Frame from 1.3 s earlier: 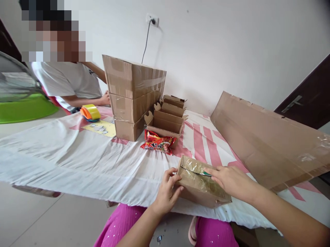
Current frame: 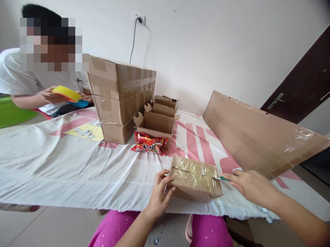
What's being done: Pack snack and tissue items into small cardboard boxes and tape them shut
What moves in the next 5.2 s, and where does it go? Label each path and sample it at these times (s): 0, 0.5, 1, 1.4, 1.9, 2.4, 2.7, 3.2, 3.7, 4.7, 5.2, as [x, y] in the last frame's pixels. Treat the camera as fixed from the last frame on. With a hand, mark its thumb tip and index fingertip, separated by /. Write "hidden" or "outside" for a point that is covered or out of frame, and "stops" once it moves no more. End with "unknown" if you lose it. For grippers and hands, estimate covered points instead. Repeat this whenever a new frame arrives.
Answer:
green-handled knife: [224, 179] [225, 176] [226, 166] [203, 170] [232, 168] [228, 168] [216, 169] [221, 183] [225, 196] stops
left hand: [172, 186]/[173, 179] [172, 186]/[173, 178] [172, 186]/[174, 178] [171, 186]/[173, 178] [172, 185]/[174, 176] [171, 185]/[170, 171] [172, 184]/[169, 171] [165, 177]/[166, 169] [157, 180]/[160, 179] [181, 204]/[188, 204] [174, 187]/[175, 174]
right hand: [232, 181]/[222, 175] [231, 177]/[222, 171] [230, 167]/[221, 164] [209, 171]/[203, 168] [237, 170]/[232, 167] [232, 173]/[225, 164] [224, 172]/[215, 163] [221, 186]/[217, 183] [222, 189]/[222, 184] [260, 202]/[269, 213] [235, 169]/[233, 165]

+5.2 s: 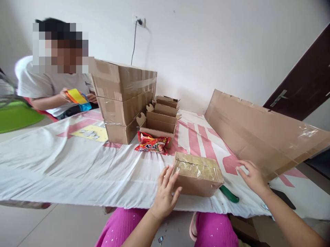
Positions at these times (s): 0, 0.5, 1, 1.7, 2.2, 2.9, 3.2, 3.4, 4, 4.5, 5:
left hand: [177, 184]/[178, 172] [175, 184]/[180, 173] [176, 183]/[180, 174] [182, 171]/[180, 165] [183, 176]/[180, 171] [183, 176]/[180, 170] [183, 175]/[181, 170] [183, 175]/[181, 168] [183, 170]/[182, 165] stops
right hand: [238, 167]/[236, 163] [188, 161]/[187, 164] [196, 159]/[191, 161] [204, 164]/[195, 159] [203, 162]/[196, 160] [207, 168]/[200, 162] [208, 166]/[204, 167] [206, 163]/[204, 168] [215, 164]/[206, 163] [210, 166]/[203, 168] [215, 170]/[208, 173]

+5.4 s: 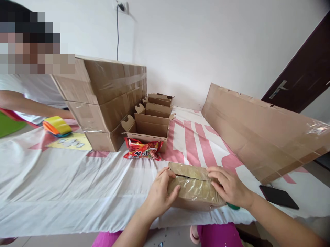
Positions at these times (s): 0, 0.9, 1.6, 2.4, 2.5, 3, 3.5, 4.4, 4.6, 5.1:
left hand: [177, 184]/[176, 180] [176, 185]/[176, 181] [177, 185]/[177, 181] [174, 183]/[176, 173] [177, 185]/[179, 175] [178, 185]/[182, 174] [189, 205]/[183, 179] [192, 202]/[182, 180] stops
right hand: [215, 181]/[208, 178] [229, 159]/[228, 158] [211, 170]/[208, 171] [243, 178]/[241, 177] [244, 178]/[247, 181] [232, 190]/[232, 192] [213, 196]/[211, 201] [195, 187]/[193, 195] [196, 187]/[193, 195] [196, 188]/[195, 197]

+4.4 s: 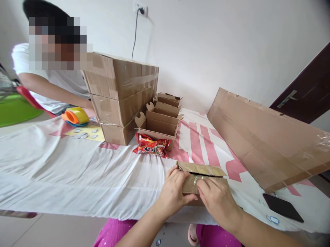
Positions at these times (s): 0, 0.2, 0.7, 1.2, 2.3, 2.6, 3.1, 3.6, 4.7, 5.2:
left hand: [199, 199]/[191, 177] [199, 199]/[191, 177] [199, 200]/[191, 179] [199, 201]/[191, 181] [198, 200]/[192, 179] [197, 200]/[191, 176] [195, 198]/[191, 177] [192, 197]/[191, 169] [191, 196]/[190, 166] [190, 195]/[191, 167]
right hand: [203, 185]/[201, 192] [204, 185]/[201, 193] [204, 187]/[203, 194] [207, 181]/[204, 184] [206, 188]/[205, 197] [200, 187]/[198, 192] [198, 180]/[198, 188] [201, 185]/[195, 184] [197, 188]/[195, 179] [199, 174]/[196, 178]

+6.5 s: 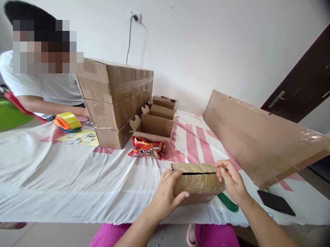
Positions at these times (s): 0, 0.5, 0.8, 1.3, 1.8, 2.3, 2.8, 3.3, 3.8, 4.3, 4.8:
left hand: [188, 192]/[183, 171] [184, 187]/[183, 177] stops
right hand: [222, 168]/[217, 166] [217, 169]/[216, 174] [202, 168]/[197, 164] [204, 173]/[198, 170] [204, 169]/[202, 174] [204, 170]/[200, 173] [203, 172]/[202, 174] [201, 166]/[198, 169] [201, 168]/[198, 173] [201, 166]/[196, 165] [197, 162]/[196, 166]

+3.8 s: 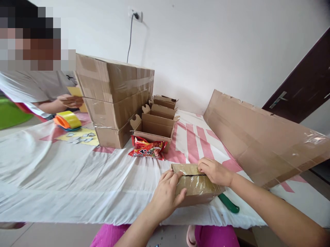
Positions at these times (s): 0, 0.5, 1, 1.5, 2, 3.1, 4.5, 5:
right hand: [202, 169]/[199, 174] [202, 167]/[197, 166] [198, 163]/[197, 167] [192, 167]/[189, 172] [192, 153]/[189, 152] [210, 172]/[209, 173] [204, 179]/[202, 181] [208, 188]/[203, 185]

